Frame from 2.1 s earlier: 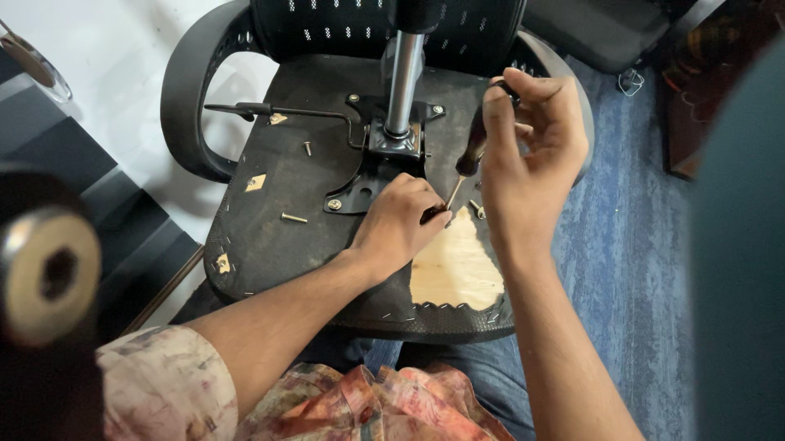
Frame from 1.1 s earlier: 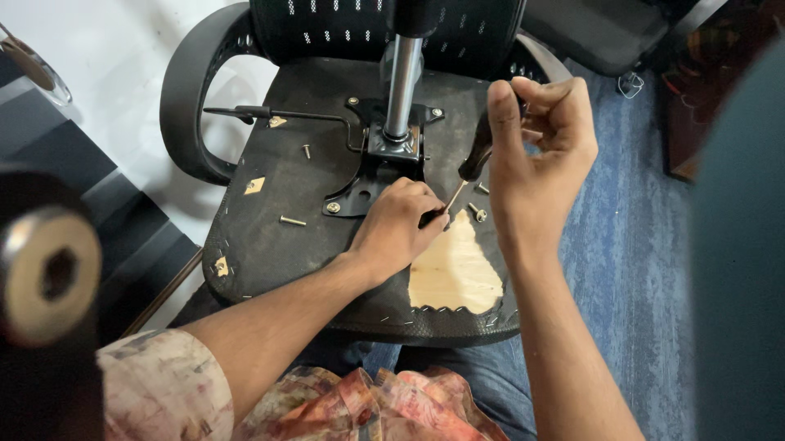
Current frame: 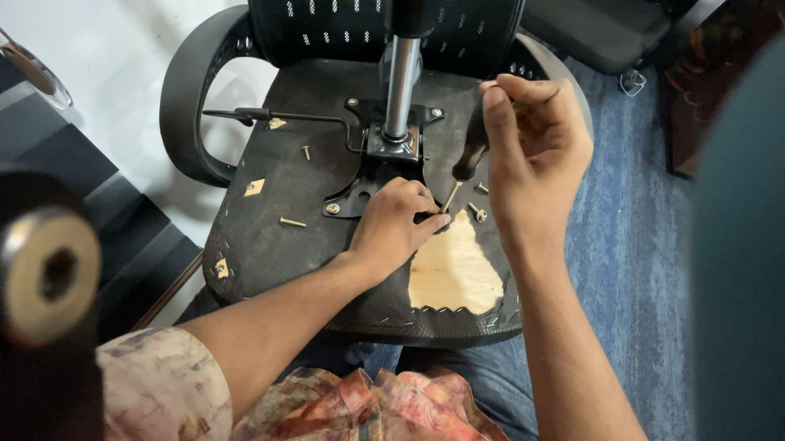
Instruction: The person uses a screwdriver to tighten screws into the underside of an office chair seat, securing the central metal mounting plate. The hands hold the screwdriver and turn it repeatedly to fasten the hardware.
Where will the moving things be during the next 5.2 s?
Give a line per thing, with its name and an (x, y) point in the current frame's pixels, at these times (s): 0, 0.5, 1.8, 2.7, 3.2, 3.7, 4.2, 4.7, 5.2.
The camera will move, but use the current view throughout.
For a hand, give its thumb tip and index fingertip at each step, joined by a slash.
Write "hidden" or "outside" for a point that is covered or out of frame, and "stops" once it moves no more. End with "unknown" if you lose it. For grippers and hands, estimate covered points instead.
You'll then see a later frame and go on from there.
right hand: (494, 92)/(498, 88) (469, 95)/(495, 107) (476, 97)/(498, 98) (475, 100)/(494, 101) (490, 88)/(502, 99) (496, 99)/(504, 98) (510, 87)/(514, 88) (505, 94)/(507, 108) (475, 92)/(497, 86)

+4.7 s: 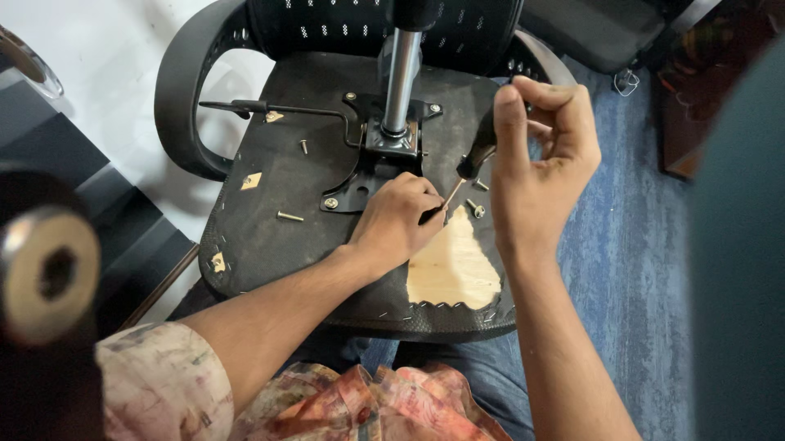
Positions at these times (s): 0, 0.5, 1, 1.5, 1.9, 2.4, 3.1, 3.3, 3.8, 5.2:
right hand: (509, 88)/(510, 103) (478, 87)/(500, 81) (472, 83)/(495, 84) (485, 81)/(506, 95) (474, 84)/(492, 76) (496, 83)/(515, 80) (486, 78)/(504, 75) (477, 79)/(499, 83) (467, 86)/(496, 96) (496, 91)/(524, 76)

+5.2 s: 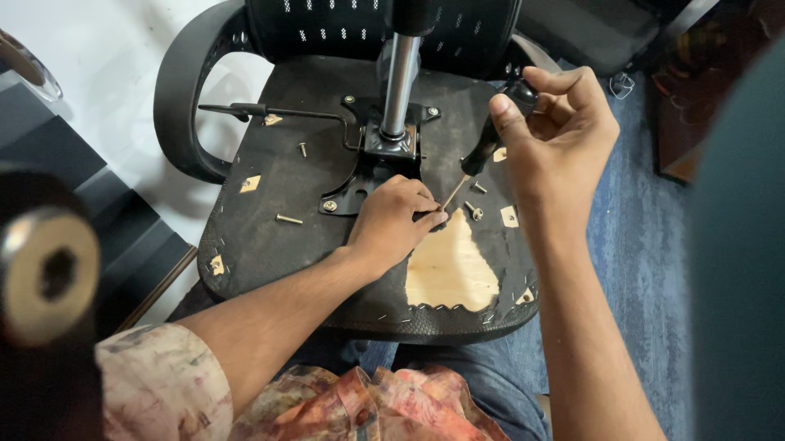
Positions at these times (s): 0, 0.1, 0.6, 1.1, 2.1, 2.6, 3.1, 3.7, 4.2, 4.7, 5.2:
black-handled screwdriver: (481, 152) (480, 152) (470, 149) (470, 154) (467, 157) (470, 153) (451, 157) (449, 159) (468, 160) (473, 154) (462, 157)
right hand: (495, 96)/(523, 81) (494, 101)/(523, 86) (481, 100)/(492, 76) (478, 104)/(506, 104) (478, 101)/(498, 94) (481, 98)/(502, 75) (457, 108)/(462, 81) (451, 107)/(473, 91) (486, 94)/(516, 91) (489, 99)/(510, 85) (469, 107)/(492, 86)

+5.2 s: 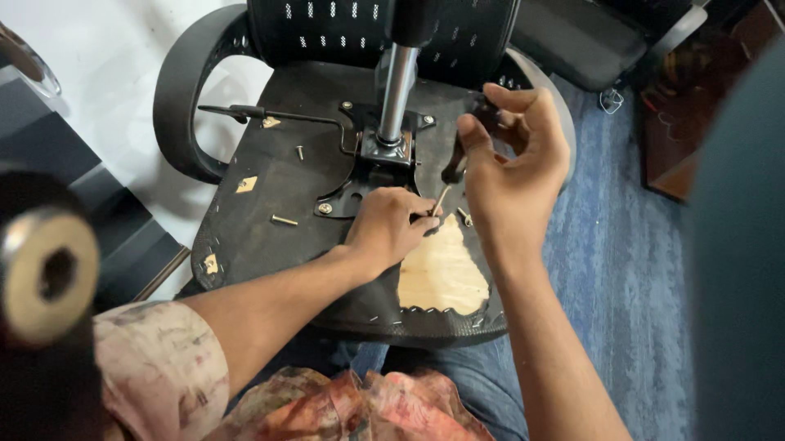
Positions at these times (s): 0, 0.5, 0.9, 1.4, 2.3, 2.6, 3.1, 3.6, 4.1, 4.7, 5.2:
black-handled screwdriver: (457, 162) (464, 159) (452, 166) (464, 159) (358, 136) (333, 124) (328, 127) (318, 132) (331, 137) (310, 102) (324, 142)
left hand: (437, 221)/(437, 209) (440, 214)/(436, 207) (436, 215)/(433, 214) (440, 214)/(433, 209) (340, 198)/(339, 186) (322, 187)/(322, 176) (327, 188)/(326, 176) (328, 203)/(326, 190) (335, 201)/(326, 191) stops
right hand: (464, 114)/(487, 96) (483, 109)/(499, 97) (469, 109)/(493, 112) (478, 98)/(498, 91) (361, 76)/(380, 49) (330, 72)/(353, 50) (310, 72)/(341, 57) (297, 69)/(329, 63) (337, 82)/(333, 50) (281, 91)/(311, 72) (310, 90)/(328, 63)

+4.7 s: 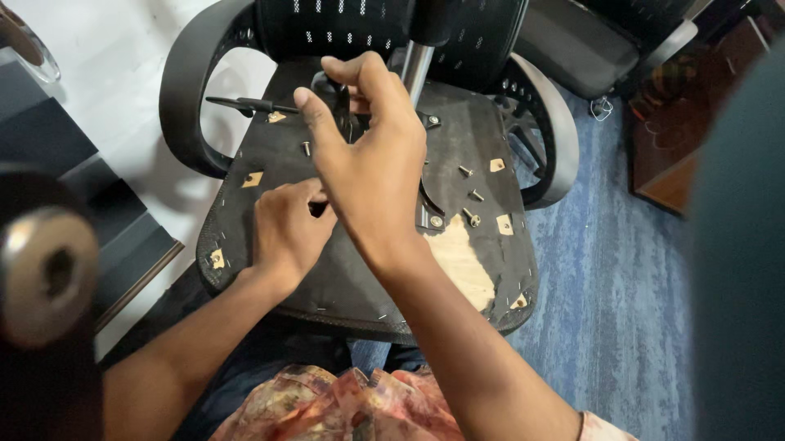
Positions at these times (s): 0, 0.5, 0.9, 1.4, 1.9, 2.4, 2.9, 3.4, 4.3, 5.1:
black-handled screwdriver: (329, 104) (339, 144) (342, 147) (343, 144) (340, 142) (336, 143) (332, 142) (335, 145) (333, 134) (329, 138)
right hand: (301, 91)/(332, 74) (329, 92)/(347, 65) (331, 92)/(359, 88) (350, 90)/(348, 59) (332, 64)/(343, 39) (323, 79)/(338, 64) (325, 84)/(342, 74) (327, 80)/(346, 66) (329, 66)/(336, 54) (335, 74)/(337, 54)

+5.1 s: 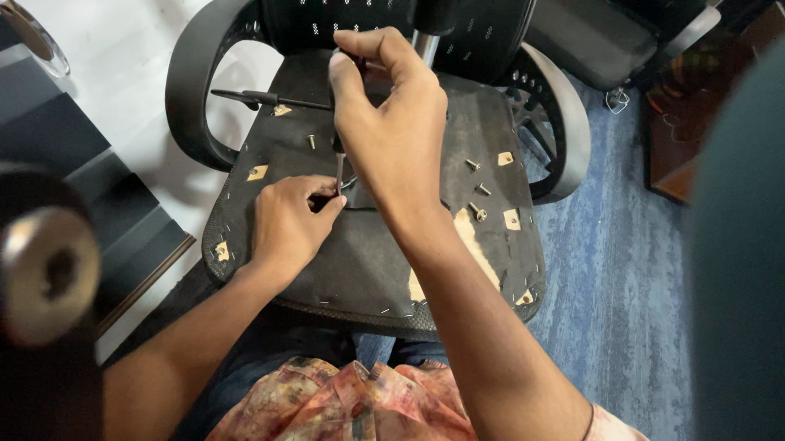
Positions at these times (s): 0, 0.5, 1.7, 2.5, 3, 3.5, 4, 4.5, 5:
black-handled screwdriver: (337, 132) (336, 134) (343, 137) (342, 134) (344, 138) (340, 140) (339, 140) (335, 140) (349, 88)
right hand: (343, 67)/(345, 46) (336, 58)/(339, 37) (343, 67)/(345, 45) (337, 63)/(343, 48) (336, 65)/(350, 39) (322, 69)/(338, 59) (323, 60)/(342, 62) (317, 64)/(333, 63) (319, 67)/(341, 48)

